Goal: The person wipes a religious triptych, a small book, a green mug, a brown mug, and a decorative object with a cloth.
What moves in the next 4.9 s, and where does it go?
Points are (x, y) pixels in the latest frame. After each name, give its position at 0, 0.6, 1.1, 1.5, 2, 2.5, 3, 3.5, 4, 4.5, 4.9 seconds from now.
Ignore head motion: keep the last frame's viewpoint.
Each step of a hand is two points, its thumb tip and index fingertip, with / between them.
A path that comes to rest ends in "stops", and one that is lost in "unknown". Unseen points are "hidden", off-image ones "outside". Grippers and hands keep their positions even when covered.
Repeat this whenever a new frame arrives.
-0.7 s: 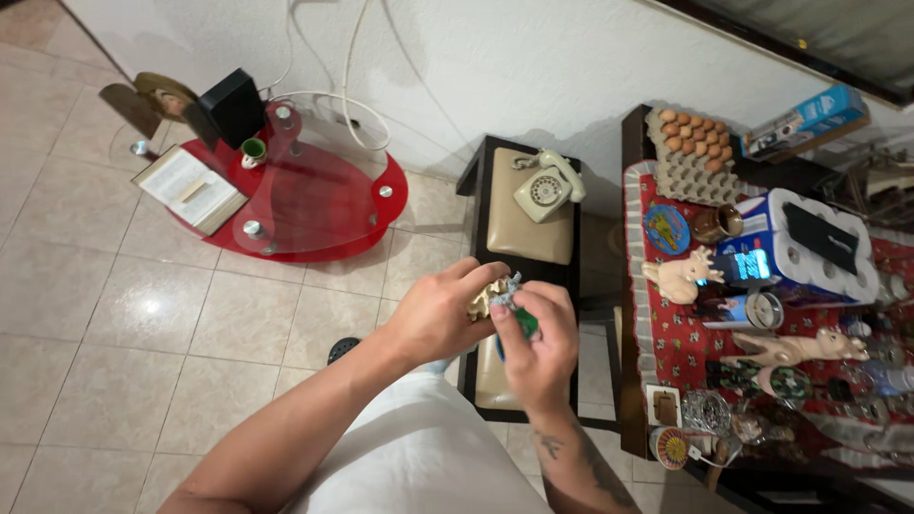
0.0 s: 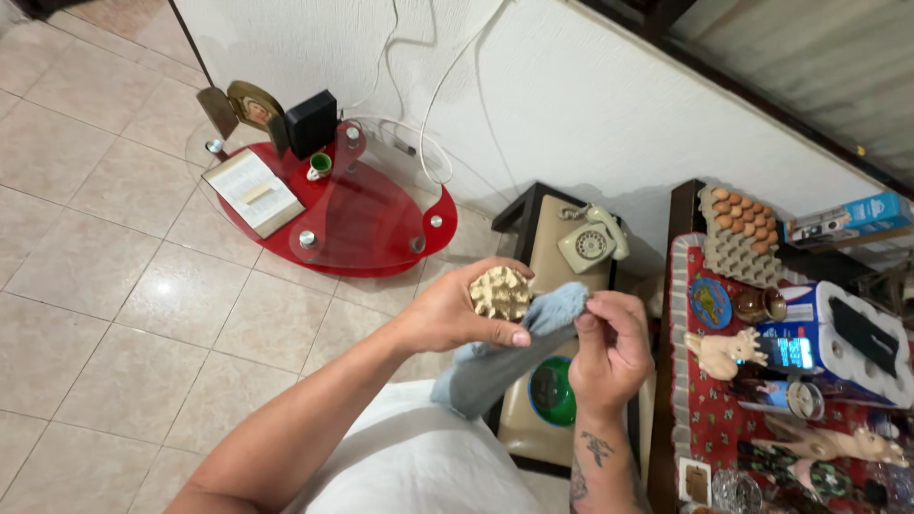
cream carved ornament: (500, 293) (501, 307) (558, 355) (552, 392) (540, 484) (458, 443) (391, 419) (400, 400) (439, 445) (432, 393) (416, 389)
light blue cloth: (514, 347) (520, 376) (565, 382) (644, 441) (563, 478) (496, 504) (433, 454) (422, 403) (465, 421) (452, 429) (442, 415)
left hand: (526, 342)/(530, 277) (524, 348)/(524, 301) (575, 383)/(577, 335) (533, 364)/(567, 370) (525, 466)/(545, 426) (479, 458)/(467, 406) (413, 471)/(392, 383) (417, 436)/(394, 365) (440, 468)/(445, 380) (438, 413)/(455, 360) (401, 381)/(437, 359)
right hand: (569, 311)/(577, 301) (540, 345)/(534, 312) (574, 388)/(583, 371) (679, 468)/(703, 443) (556, 476)/(566, 461) (484, 482)/(492, 474) (432, 455)/(433, 433) (414, 414)/(422, 397) (473, 424)/(468, 408) (463, 393)/(464, 377) (464, 398)/(463, 385)

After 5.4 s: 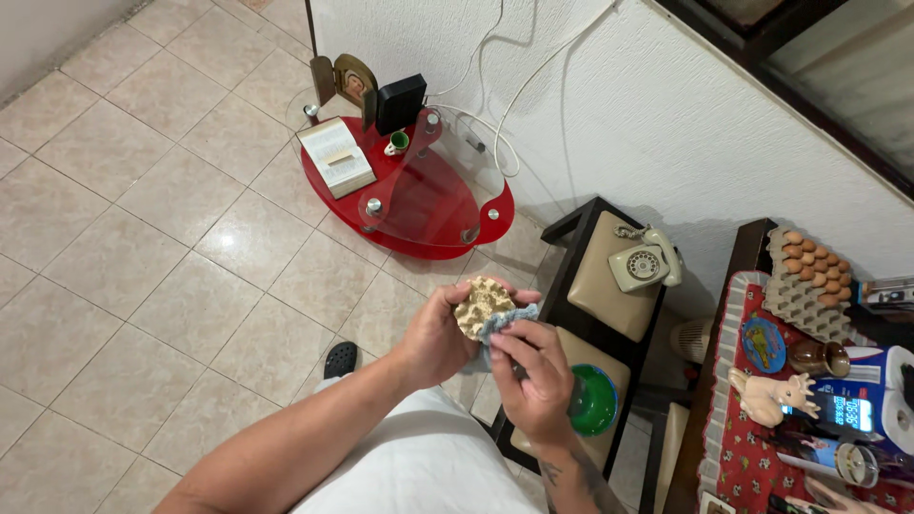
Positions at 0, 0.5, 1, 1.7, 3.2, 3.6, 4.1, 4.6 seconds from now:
cream carved ornament: (483, 307) (489, 306) (484, 302) (459, 301) (386, 210) (377, 181) (384, 158) (373, 164)
light blue cloth: (503, 327) (512, 344) (495, 330) (501, 325) (412, 228) (359, 192) (366, 181) (362, 187)
small brown mug: hidden hidden hidden hidden (336, 156) (365, 128) stops
left hand: (469, 284)/(507, 286) (474, 290)/(503, 281) (477, 299)/(500, 276) (484, 336)/(473, 284) (329, 169)/(337, 156) (353, 153)/(376, 147) stops
right hand: (497, 346)/(501, 334) (531, 329)/(528, 312) (511, 341)/(504, 324) (535, 316)/(530, 304) (393, 213)/(391, 222) (377, 185)/(376, 188) (383, 163)/(385, 168) (380, 167)/(380, 167)

